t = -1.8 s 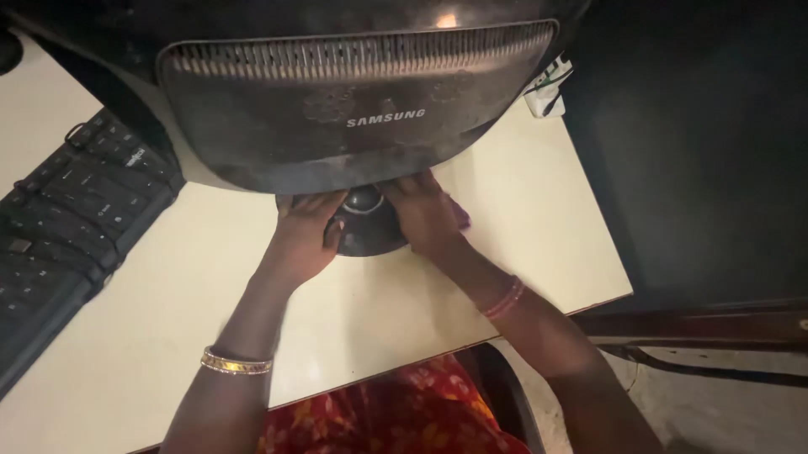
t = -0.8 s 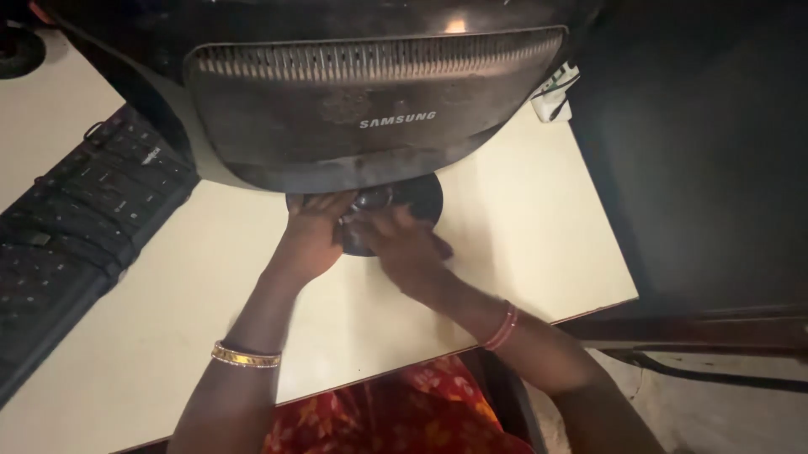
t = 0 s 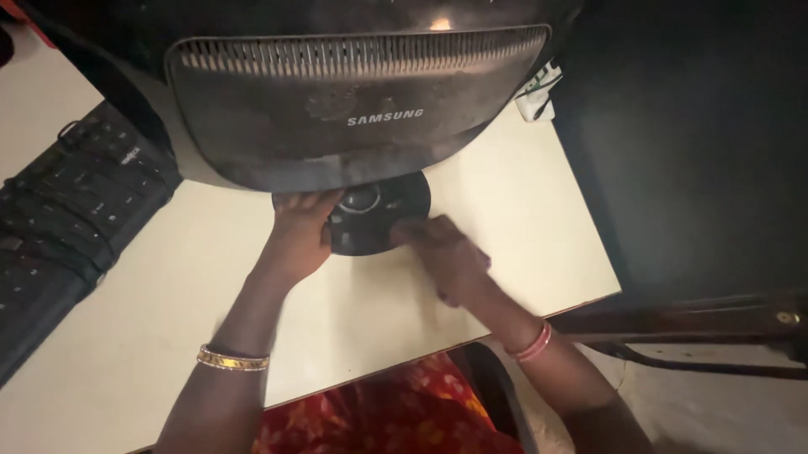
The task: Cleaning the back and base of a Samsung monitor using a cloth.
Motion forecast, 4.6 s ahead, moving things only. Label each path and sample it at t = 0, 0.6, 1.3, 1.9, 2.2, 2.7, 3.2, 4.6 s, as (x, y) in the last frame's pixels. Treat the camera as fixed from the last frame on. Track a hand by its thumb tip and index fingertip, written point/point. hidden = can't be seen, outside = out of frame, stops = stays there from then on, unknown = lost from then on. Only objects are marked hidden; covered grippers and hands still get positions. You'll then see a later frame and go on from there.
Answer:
purple cloth: (447, 255) (381, 236) (368, 225) (410, 227) (394, 236) (403, 229) hidden (427, 202)
left hand: (322, 228)/(342, 186) (328, 220)/(342, 183) (320, 210)/(319, 180) (323, 207)/(320, 171) (346, 216)/(348, 193) (349, 215)/(346, 195) (344, 217)/(347, 188) (349, 220)/(350, 188)
right hand: (429, 263)/(397, 241) (384, 267)/(336, 233) (381, 250)/(333, 225) (410, 256)/(359, 213) (386, 202)/(381, 190) (397, 220)/(381, 203) (380, 183)/(373, 155) (435, 214)/(432, 196)

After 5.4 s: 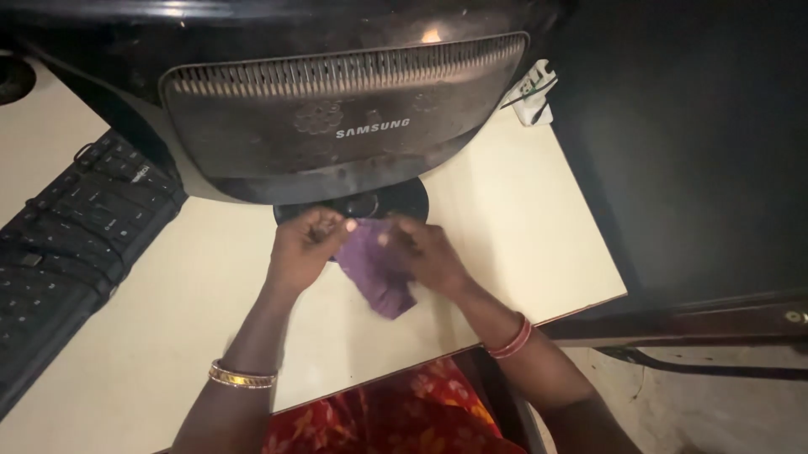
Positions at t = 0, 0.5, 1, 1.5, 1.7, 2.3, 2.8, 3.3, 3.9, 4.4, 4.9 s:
purple cloth: (375, 265) (351, 220) (356, 214) (372, 209) (354, 216) (351, 221) (352, 217) (355, 225) (360, 231) (389, 228) (392, 229)
left hand: (350, 226)/(345, 226) (277, 210)/(275, 216) (274, 209)/(279, 198) (274, 214)/(280, 196) (281, 214)/(282, 200) (278, 216)/(278, 204) (277, 228)/(282, 214) (278, 227)/(277, 216) (279, 227)/(284, 206) (300, 225)/(301, 204) (300, 220)/(300, 197)
right hand: (385, 241)/(387, 219) (329, 246)/(303, 223) (312, 231)/(285, 202) (315, 220)/(286, 208) (344, 257)/(302, 240) (335, 260)/(305, 250) (327, 244)/(297, 238) (329, 253)/(300, 244) (341, 261)/(316, 257) (347, 237)/(334, 214) (380, 243)/(348, 230)

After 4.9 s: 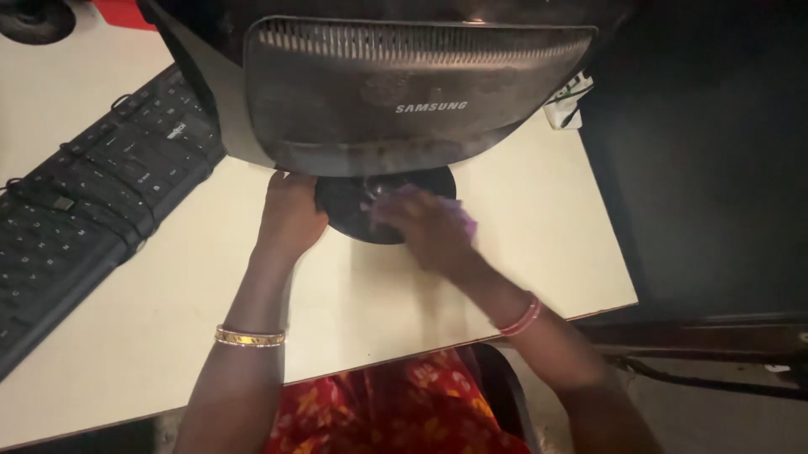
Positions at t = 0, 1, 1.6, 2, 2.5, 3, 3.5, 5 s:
purple cloth: (420, 212) (411, 185) (355, 232) (320, 210) (320, 201) (320, 193) (320, 185) (350, 188)
left hand: (327, 193)/(329, 171) (318, 182)/(310, 164) (349, 216)/(332, 184) (350, 231)/(310, 189) (369, 171)/(372, 149) (369, 163)/(364, 153) (344, 196)/(328, 163) (363, 203)/(365, 179)
right hand: (406, 225)/(376, 208) (420, 195)/(405, 176) (398, 228)/(397, 208) (379, 245)/(375, 217) (402, 207)/(404, 164) stops

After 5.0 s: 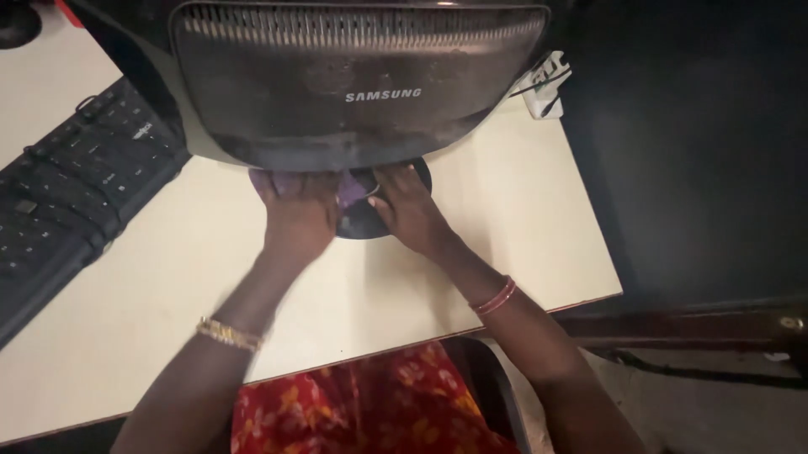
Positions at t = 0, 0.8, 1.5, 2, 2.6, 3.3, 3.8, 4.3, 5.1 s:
purple cloth: (322, 188) (312, 185) (399, 253) (398, 188) (397, 189) (397, 191) (368, 211) (363, 205) (411, 185)
left hand: (336, 203)/(337, 178) (304, 194)/(293, 175) (398, 272)/(398, 221) (363, 215)/(346, 169) (365, 218)/(347, 169) (347, 228)/(328, 176) (353, 236)/(332, 168) (337, 240)/(331, 167) (338, 234)/(324, 158)
right hand: (372, 202)/(375, 164) (373, 206)/(377, 167) (406, 230)/(385, 224) (405, 197)/(394, 179) (360, 164)/(353, 146) (391, 202)/(367, 180) (378, 240)/(360, 205) (362, 220)/(343, 194) (390, 212)/(378, 183)

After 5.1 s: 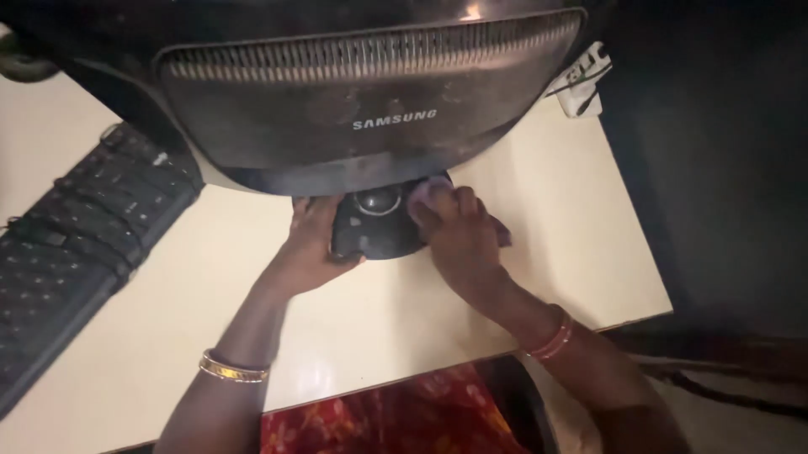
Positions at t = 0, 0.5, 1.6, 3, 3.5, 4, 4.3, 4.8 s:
purple cloth: (436, 202) (419, 197) (407, 210) (425, 197) (432, 194) (392, 237) (384, 235) (387, 249)
left hand: (361, 257)/(344, 179) (364, 263)/(346, 183) (366, 257)/(351, 178) (378, 238)/(358, 180) (377, 240)/(355, 184) (366, 250)/(348, 182) (346, 243)/(344, 181) (347, 239)/(342, 183)
right hand: (414, 231)/(401, 201) (426, 222)/(409, 194) (426, 226)/(397, 211) (432, 223)/(400, 203) (433, 224)/(402, 201) (426, 250)/(385, 236) (422, 251)/(383, 236) (406, 256)/(375, 240)

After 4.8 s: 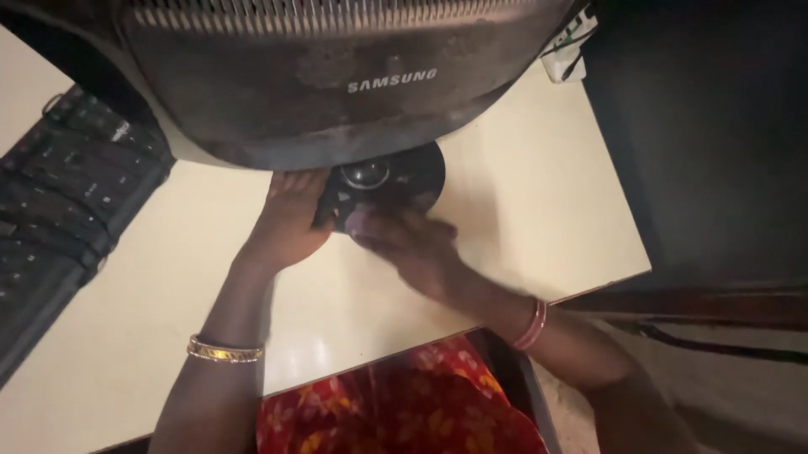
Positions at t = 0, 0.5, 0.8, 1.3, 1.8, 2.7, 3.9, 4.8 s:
purple cloth: (376, 223) (367, 217) (364, 213) (367, 214) (379, 194) (369, 193) (364, 194) (371, 195)
right hand: (396, 230)/(365, 214) (396, 230)/(354, 219) (393, 227)/(353, 219) (390, 231)/(353, 224) (375, 221)/(354, 205) stops

